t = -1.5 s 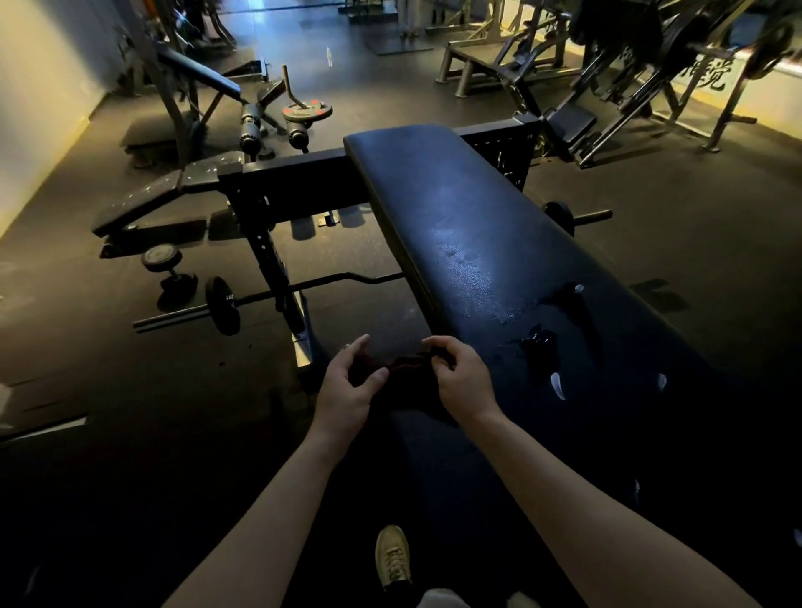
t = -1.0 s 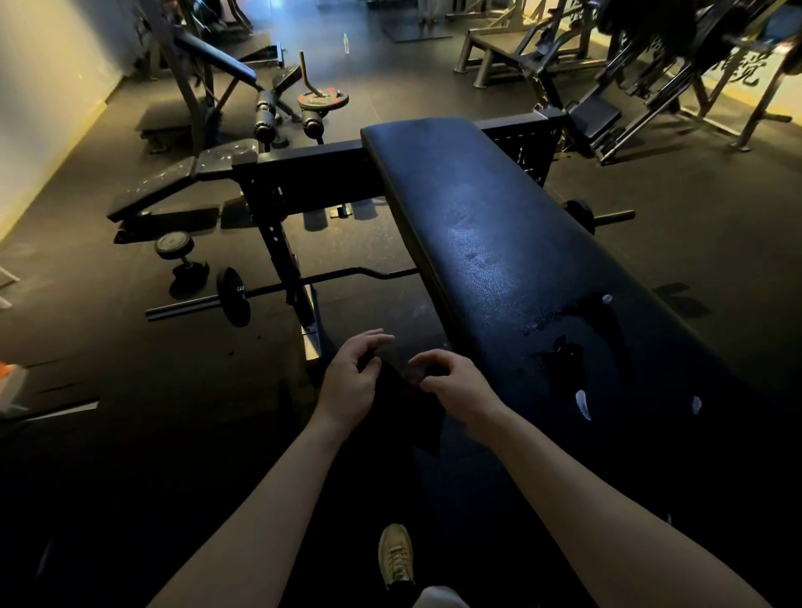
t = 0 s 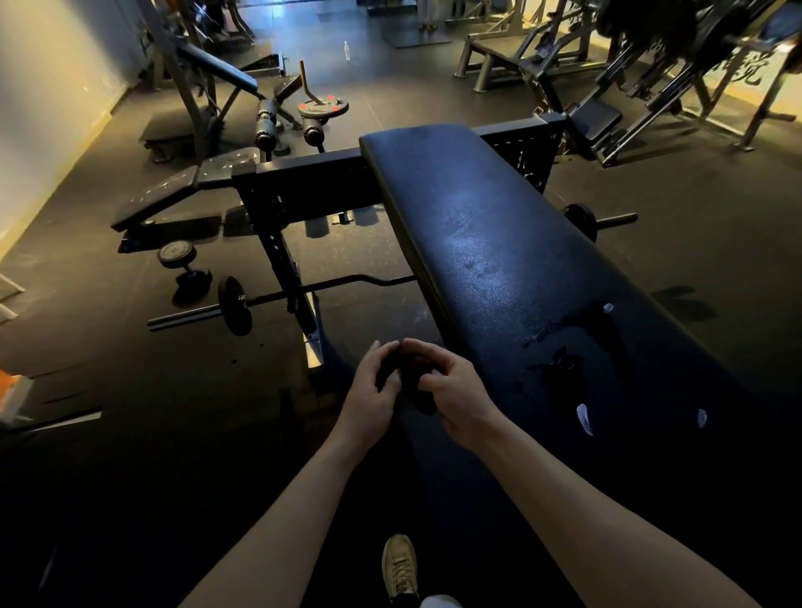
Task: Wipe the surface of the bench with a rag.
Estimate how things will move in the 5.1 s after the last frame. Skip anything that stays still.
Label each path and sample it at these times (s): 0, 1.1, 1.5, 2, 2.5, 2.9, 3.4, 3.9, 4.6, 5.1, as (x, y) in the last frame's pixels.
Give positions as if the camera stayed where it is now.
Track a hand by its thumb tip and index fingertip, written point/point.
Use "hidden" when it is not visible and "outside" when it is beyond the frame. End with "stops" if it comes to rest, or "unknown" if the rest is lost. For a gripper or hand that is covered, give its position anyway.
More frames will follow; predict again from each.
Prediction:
dark red rag: (412, 380) (406, 383) (410, 387) (407, 386) (402, 370) (458, 354) (500, 350) (512, 348) (528, 354) (543, 336)
left hand: (398, 372)/(398, 341) (388, 374)/(388, 352) (391, 370)/(387, 363) (395, 358)/(391, 353) (385, 352)/(383, 329) (439, 349)/(447, 327) (485, 370)/(480, 334) (490, 387)/(477, 344) (505, 370)/(503, 342) (520, 345)/(522, 319)
right hand: (420, 391)/(400, 346) (441, 375)/(424, 342) (428, 371)/(423, 363) (415, 359)/(413, 351) (409, 370)/(412, 348) (477, 350)/(465, 334) (498, 373)/(491, 342) (511, 362)/(507, 342) (521, 378)/(514, 355) (539, 356)/(532, 337)

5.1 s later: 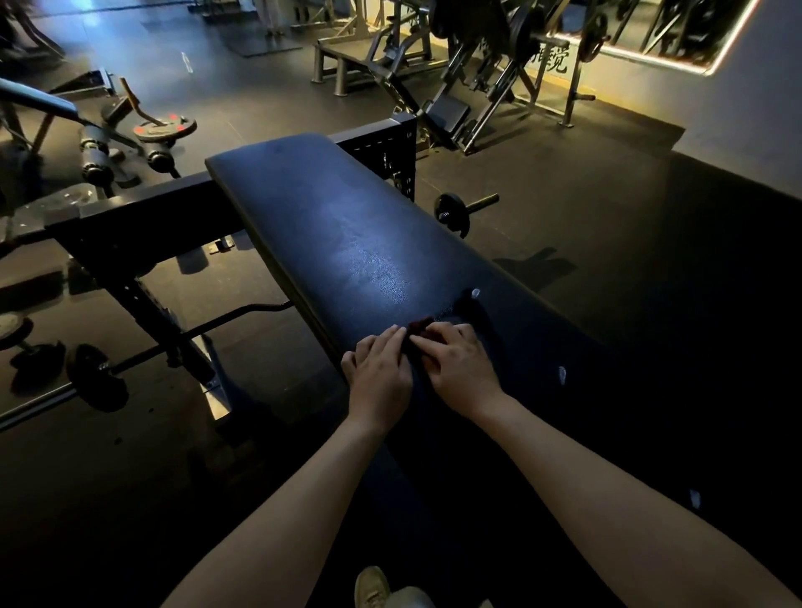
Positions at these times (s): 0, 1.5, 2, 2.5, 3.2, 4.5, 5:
dark red rag: (421, 336) (455, 294) (449, 294) (448, 291) (484, 271) (457, 264) (457, 277)
left hand: (402, 351)/(400, 324) (433, 298)/(437, 284) (434, 299)/(435, 284) (430, 297)/(431, 284) (437, 295)/(435, 278) (444, 269)/(446, 265) (441, 286)/(438, 280)
right hand: (421, 357)/(412, 339) (463, 304)/(453, 292) (457, 312)/(445, 301) (455, 307)/(445, 293) (482, 281)/(480, 264) (451, 279)/(449, 269) (457, 293)/(450, 288)

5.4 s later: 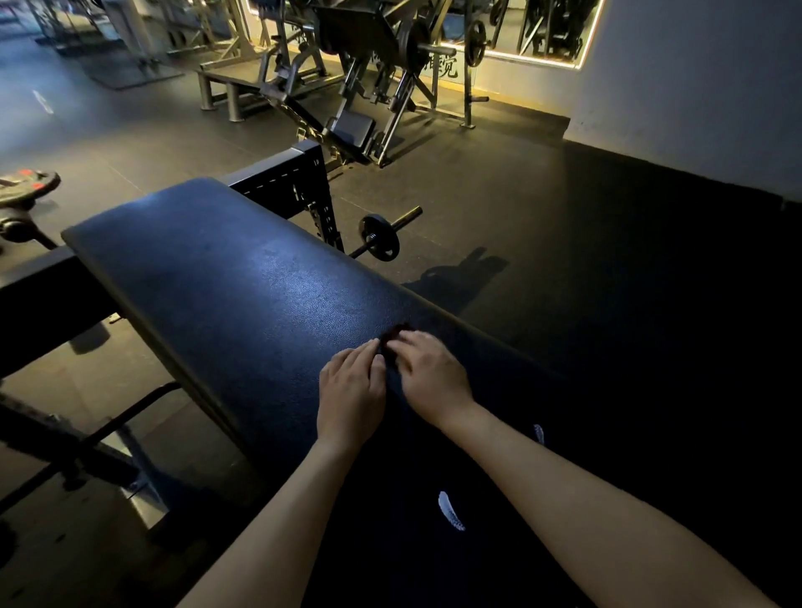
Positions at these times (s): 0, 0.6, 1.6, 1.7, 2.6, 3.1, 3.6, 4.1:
dark red rag: (395, 338) (395, 331) (446, 310) (442, 310) (424, 336) (427, 330) (457, 321) (460, 334)
left hand: (378, 357)/(375, 342) (381, 340)/(378, 322) (396, 339)/(393, 323) (396, 339)/(393, 323) (368, 385)/(361, 362) (376, 377)/(370, 356) (423, 359)/(418, 339) (432, 369)/(427, 346)
right hand: (398, 356)/(390, 344) (407, 351)/(395, 337) (454, 320)/(448, 299) (445, 328)/(437, 307) (429, 352)/(420, 329) (443, 344)/(431, 324) (465, 341)/(457, 322) (460, 354)/(453, 336)

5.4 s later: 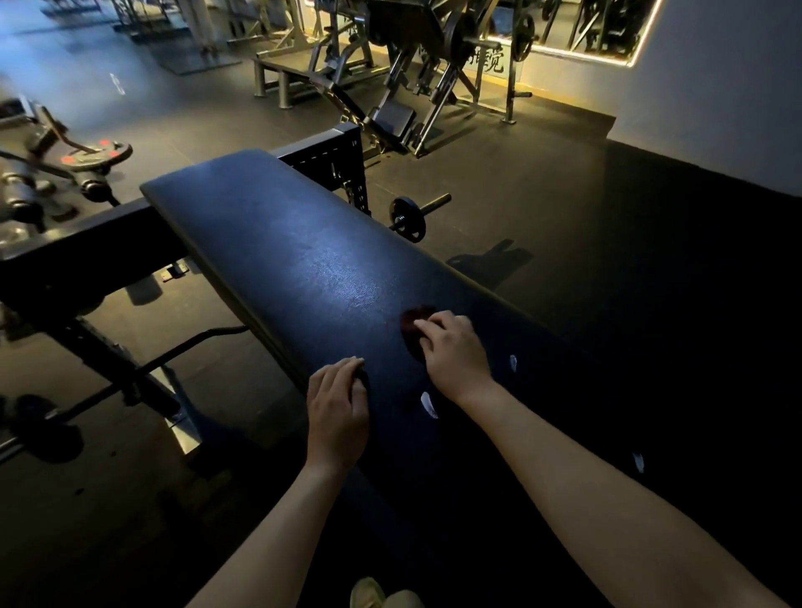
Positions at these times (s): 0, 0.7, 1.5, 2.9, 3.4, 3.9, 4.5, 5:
dark red rag: (417, 327) (353, 362) (293, 388) (372, 459) (378, 436) (364, 416) (382, 443) (393, 472)
left hand: (353, 378)/(358, 360) (327, 399)/(320, 371) (279, 400)/(268, 372) (369, 461)/(366, 437) (371, 432)/(372, 408) (359, 423)/(350, 389) (374, 442)/(375, 411) (383, 479)/(384, 445)
right hand: (425, 339)/(416, 326) (362, 376)/(349, 365) (344, 424)/(331, 408) (391, 471)/(386, 449) (403, 473)/(399, 450) (405, 481)/(405, 449) (403, 478)/(407, 462) (403, 496)/(399, 479)

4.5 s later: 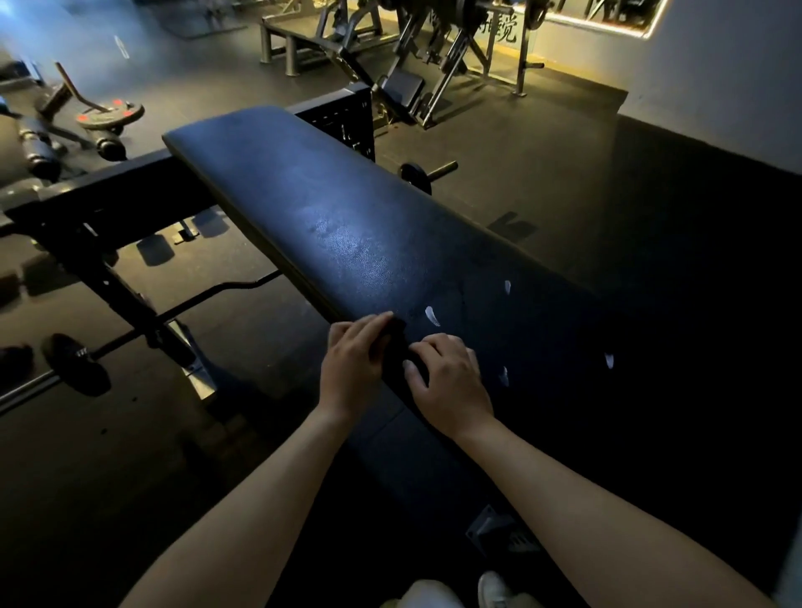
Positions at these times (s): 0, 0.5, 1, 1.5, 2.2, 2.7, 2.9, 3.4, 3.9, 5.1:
dark red rag: (392, 338) (401, 361) (400, 359) (400, 347) (422, 324) (429, 317) (402, 340) (401, 345) (401, 348) (396, 299)
left hand: (385, 336)/(387, 314) (393, 368)/(394, 342) (386, 359)/(389, 337) (392, 351)/(386, 327) (412, 326)/(412, 305) (399, 353)/(387, 327) (396, 361)/(387, 329) (398, 358)/(388, 329) (398, 363)/(387, 334) (379, 342)/(370, 308)
right hand: (409, 363)/(412, 356) (409, 377)/(406, 367) (423, 376)/(412, 358) (419, 372)/(415, 349) (426, 335)/(418, 302) (428, 315)/(421, 293) (411, 343)/(393, 327) (415, 346)/(398, 329) (415, 349)/(399, 329) (405, 325)/(389, 319)

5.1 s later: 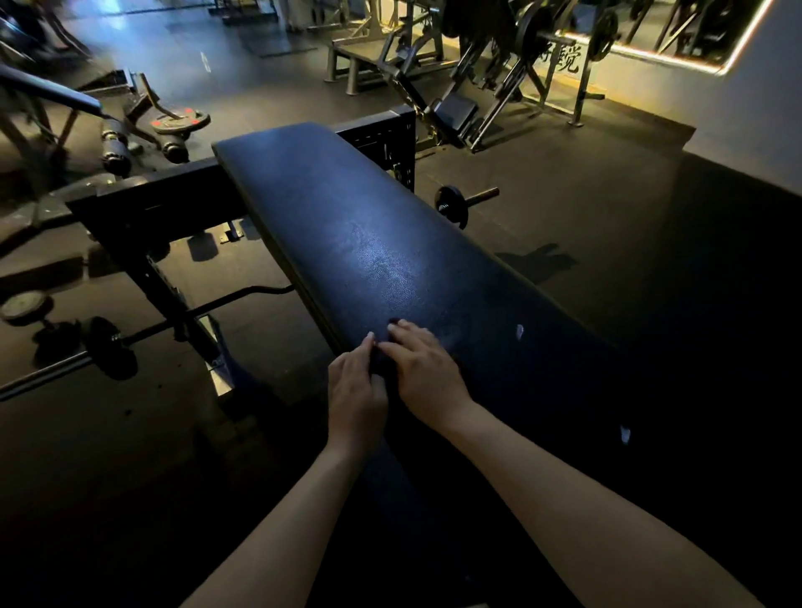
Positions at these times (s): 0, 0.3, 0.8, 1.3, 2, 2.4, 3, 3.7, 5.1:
dark red rag: (393, 332) (441, 316) (413, 325) (400, 337) (391, 346) (358, 358) (348, 376) (398, 375) (403, 366)
left hand: (370, 375)/(367, 338) (391, 360)/(392, 327) (384, 364)/(388, 333) (385, 363)/(388, 333) (369, 383)/(361, 349) (351, 396)/(344, 352) (361, 384)/(343, 356) (394, 395)/(398, 369) (391, 371)/(379, 338)
right hand: (397, 362)/(384, 352) (448, 331)/(435, 314) (419, 346)/(407, 326) (404, 365)/(392, 339) (404, 365)/(388, 344) (363, 373)/(349, 349) (361, 381)/(346, 355) (417, 377)/(411, 369) (422, 379)/(415, 350)

